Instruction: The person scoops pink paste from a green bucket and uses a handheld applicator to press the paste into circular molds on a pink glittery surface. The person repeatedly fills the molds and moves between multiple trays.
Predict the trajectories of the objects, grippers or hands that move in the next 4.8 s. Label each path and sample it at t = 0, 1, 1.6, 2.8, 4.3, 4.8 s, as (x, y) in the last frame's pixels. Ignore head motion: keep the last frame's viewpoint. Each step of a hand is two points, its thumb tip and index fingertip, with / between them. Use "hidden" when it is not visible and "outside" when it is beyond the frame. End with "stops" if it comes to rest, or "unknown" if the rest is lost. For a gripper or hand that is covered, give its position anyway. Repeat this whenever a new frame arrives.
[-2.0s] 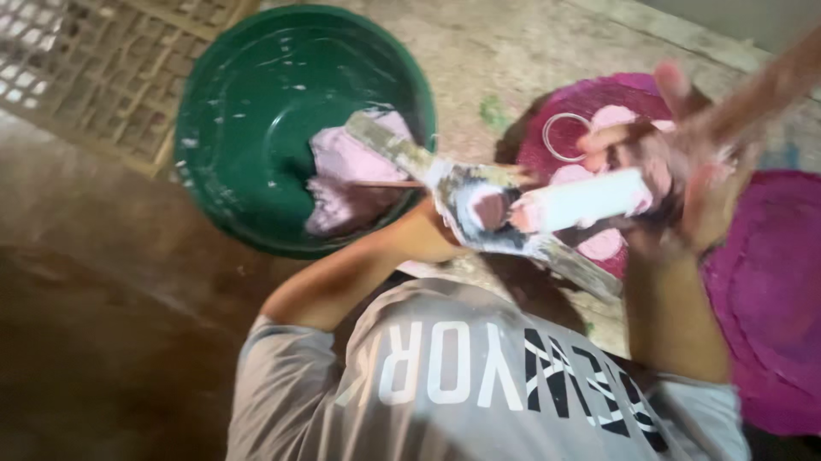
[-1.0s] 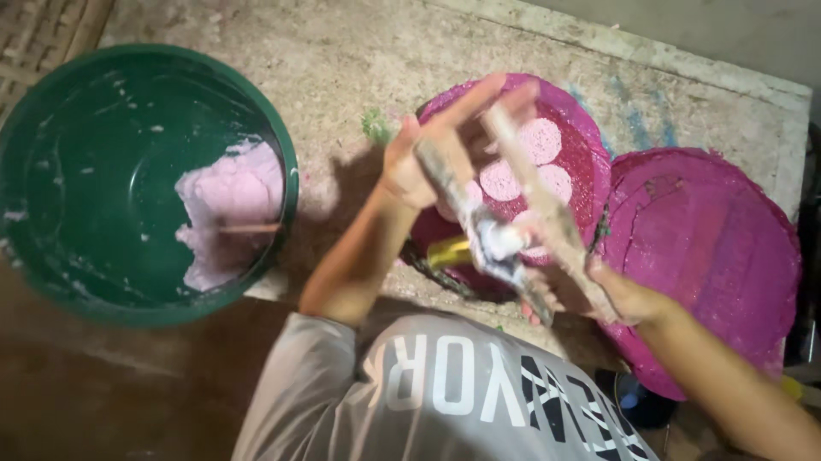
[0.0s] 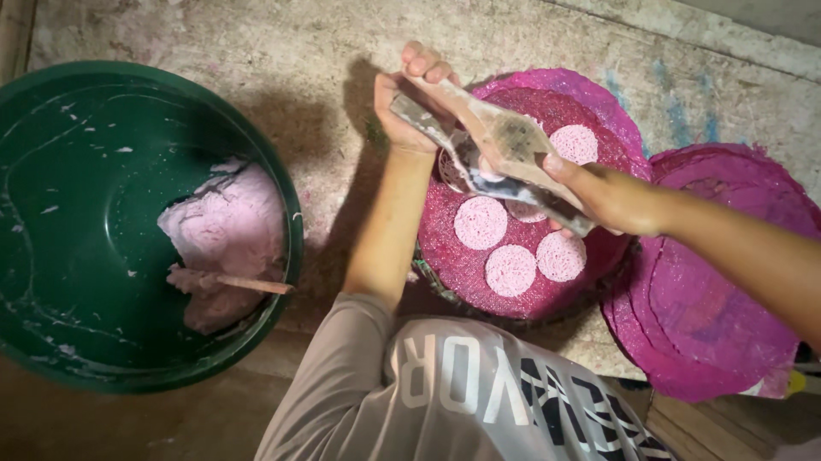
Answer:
wooden dough press with brass barrel: (503, 151) (499, 129) (511, 115) (659, 57) stops
stack of round pink sheets: (718, 269) (718, 269) (718, 269) (757, 263) hidden outside
left hand: (390, 75)/(406, 62) (397, 40)/(419, 29) (420, 74)/(429, 89) (430, 175)/(440, 154) (423, 226)/(433, 202) (381, 266)/(388, 237)
right hand: (554, 160)/(544, 213) (550, 145)/(549, 195) (556, 145)/(541, 172) (709, 181)/(763, 172) unknown

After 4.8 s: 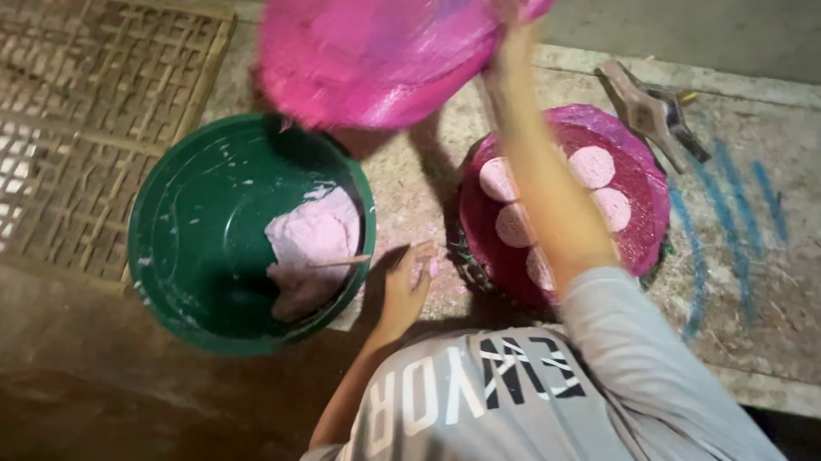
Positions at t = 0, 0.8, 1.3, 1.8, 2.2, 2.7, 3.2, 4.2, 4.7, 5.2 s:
white ring mold: (502, 179) (502, 179) (502, 179) (548, 158) (769, 114) (772, 100) (757, 97) (691, 248) (744, 264) (588, 193)
dark red mesh sheet with dough discs: (564, 205) (545, 185) (536, 180) (561, 186) (756, 163) (763, 146) (758, 136) stops
stack of round pink sheets: (385, 45) (339, 100) stops
round pink plastic sheet: hidden hidden hidden hidden (641, 175) (641, 175) (666, 137) (498, 184) (532, 177) (478, 195)
round pink plastic sheet: hidden hidden hidden hidden hidden hidden hidden (620, 189) (620, 189) (623, 151)
left hand: (426, 270)/(429, 243) (460, 185)/(450, 165) (450, 177)/(439, 166) (510, 156)/(512, 147) (723, 106)/(726, 100) (742, 150)/(733, 104) (682, 189)/(704, 162) (455, 251)/(426, 217) (474, 245)/(445, 214) (453, 249)/(436, 228)
right hand: (496, 6)/outside (632, 194)/(645, 190) (635, 175)/(642, 172) (677, 169)/(676, 164) outside outside (731, 122)/(767, 89) (667, 257)/(723, 231) (771, 270)/(743, 257) (578, 231)/(596, 177)

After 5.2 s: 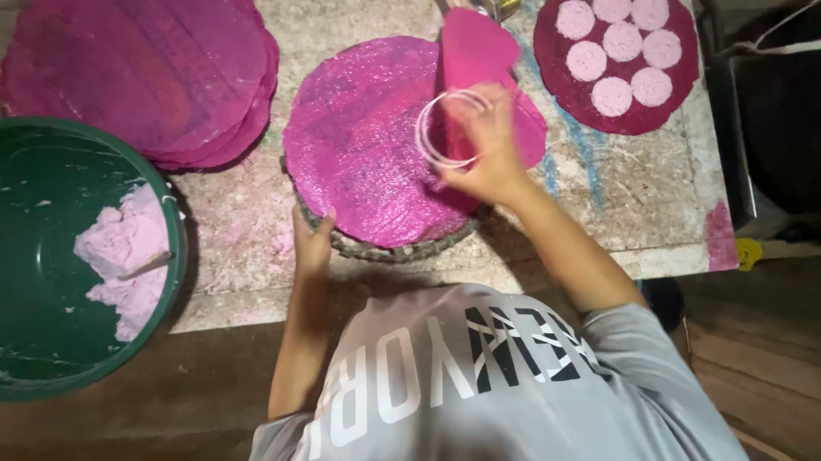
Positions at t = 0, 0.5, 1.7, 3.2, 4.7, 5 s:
wooden dough press with brass barrel: (481, 8) (481, 8) (480, 24) (357, 135) (377, 120) (418, 103)
white ring mold: (453, 128) (409, 153) (369, 184) (369, 184) (369, 184) (362, 184)
round pink plastic sheet: (488, 77) (442, 105) (354, 141) stops
left hand: (334, 212)/(312, 191) (318, 201)/(303, 187) (334, 199)/(282, 170) (246, 127)/(276, 127) (337, 169)/(327, 146) (341, 205)/(341, 177)
right hand: (448, 173)/(452, 108) (397, 181)/(404, 117) (488, 66)/(517, 31) (384, 132)/(425, 151) (409, 127)/(429, 151) (449, 130)/(443, 155)

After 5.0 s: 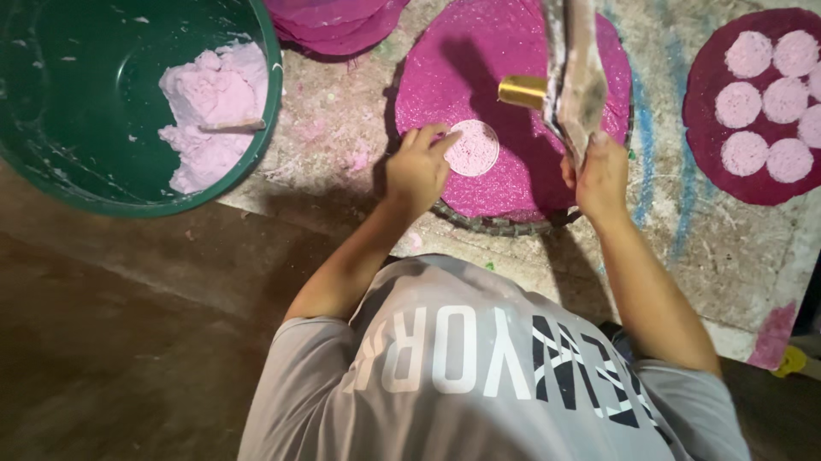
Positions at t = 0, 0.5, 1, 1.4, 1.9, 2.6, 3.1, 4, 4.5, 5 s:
wooden dough press with brass barrel: (573, 90) (603, 125) (627, 139) (642, 131) (424, 347) (235, 208) (127, 139) (48, 169) (32, 165) (7, 154)
white ring mold: (470, 149) (467, 143) (472, 145) (481, 71) (427, 47) stops
wooden spatula stick: (232, 127) (232, 127) (232, 127) (232, 127) (232, 127) (232, 127) (232, 127) (232, 127) (248, 111) (237, 172)
left hand: (441, 162)/(456, 133) (449, 177)/(470, 155) (472, 182)/(461, 97) (507, 152)/(507, 27) (408, 303)/(411, 296) (213, 246)/(247, 219) (170, 188)/(141, 155) (92, 164)/(19, 143) (80, 156)/outside (61, 147)/outside
right hand: (603, 134)/(570, 155) (623, 174)/(577, 177) (642, 192)/(594, 183) (635, 183)/(614, 194) (486, 384)/(485, 298) (260, 104)/(218, 84) (184, 74)/(164, 70) (206, 113)/(156, 82) (246, 115)/(249, 111) (240, 175)/(235, 167)

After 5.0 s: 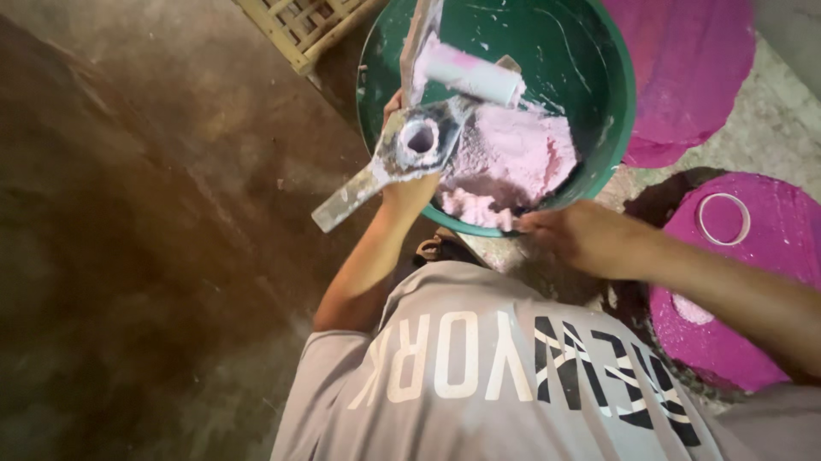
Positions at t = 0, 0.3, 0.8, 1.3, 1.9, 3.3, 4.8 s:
wooden dough press with brass barrel: (421, 115) (482, 162) (473, 155) (466, 151) (480, 164) (454, 97) (773, 444)
wooden spatula stick: (500, 218) (582, 192) (578, 206) (571, 211) (573, 174) (503, 169) (501, 197)
left hand: (455, 136)/(428, 78) (487, 174)/(482, 115) (503, 180)/(494, 134) (500, 194)/(502, 131) (481, 160)/(482, 101) (471, 127)/(454, 66) (681, 332)/(717, 311)
right hand: (535, 235)/(520, 221) (638, 205)/(616, 199) (660, 238)/(643, 221) (665, 244)/(651, 223) (699, 221)/(684, 197) (538, 216)/(531, 189) outside

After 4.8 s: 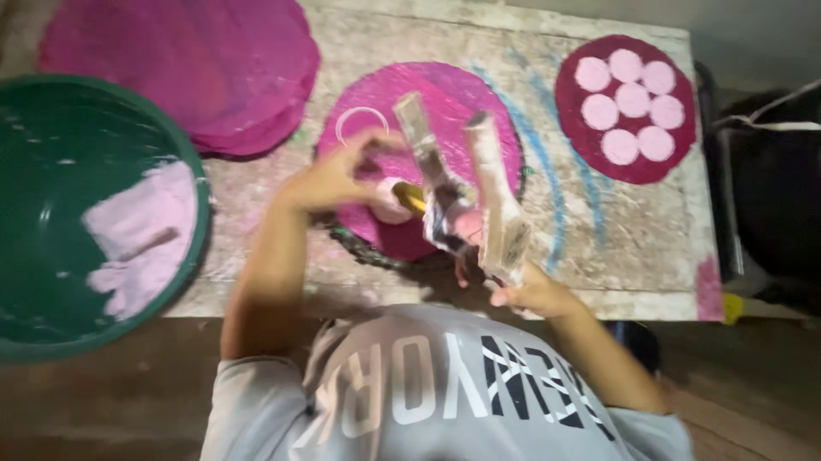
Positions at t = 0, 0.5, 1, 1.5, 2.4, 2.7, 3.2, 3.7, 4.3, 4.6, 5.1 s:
wooden dough press with brass barrel: (468, 218) (539, 206) (533, 204) (498, 190) (389, 167) (403, 169) (384, 164) (396, 162) (466, 166) (498, 172) (498, 161)
white ring mold: (362, 131) (362, 131) (379, 175) (373, 179) (375, 191) (375, 191) (375, 191) (375, 191) (382, 196) (383, 198) (379, 153)
left hand: (376, 198)/(386, 156) (349, 217)/(312, 168) (376, 223)/(372, 160) (377, 222)/(380, 206) (286, 109)/(306, 111) (314, 107)/(331, 115) (292, 95)/(314, 100) (313, 95)/(333, 97) (374, 203)/(373, 133) (386, 232)/(384, 157) (395, 167)/(375, 108)
right hand: (499, 301)/(469, 256) (520, 281)/(500, 238) (507, 277)/(495, 236) (473, 260)/(469, 231) (436, 184)/(445, 230) (445, 181)/(459, 224) (420, 185)/(432, 221) (434, 174)/(450, 216) (505, 201)/(466, 185) (534, 213)/(499, 176) (533, 201)/(492, 188)

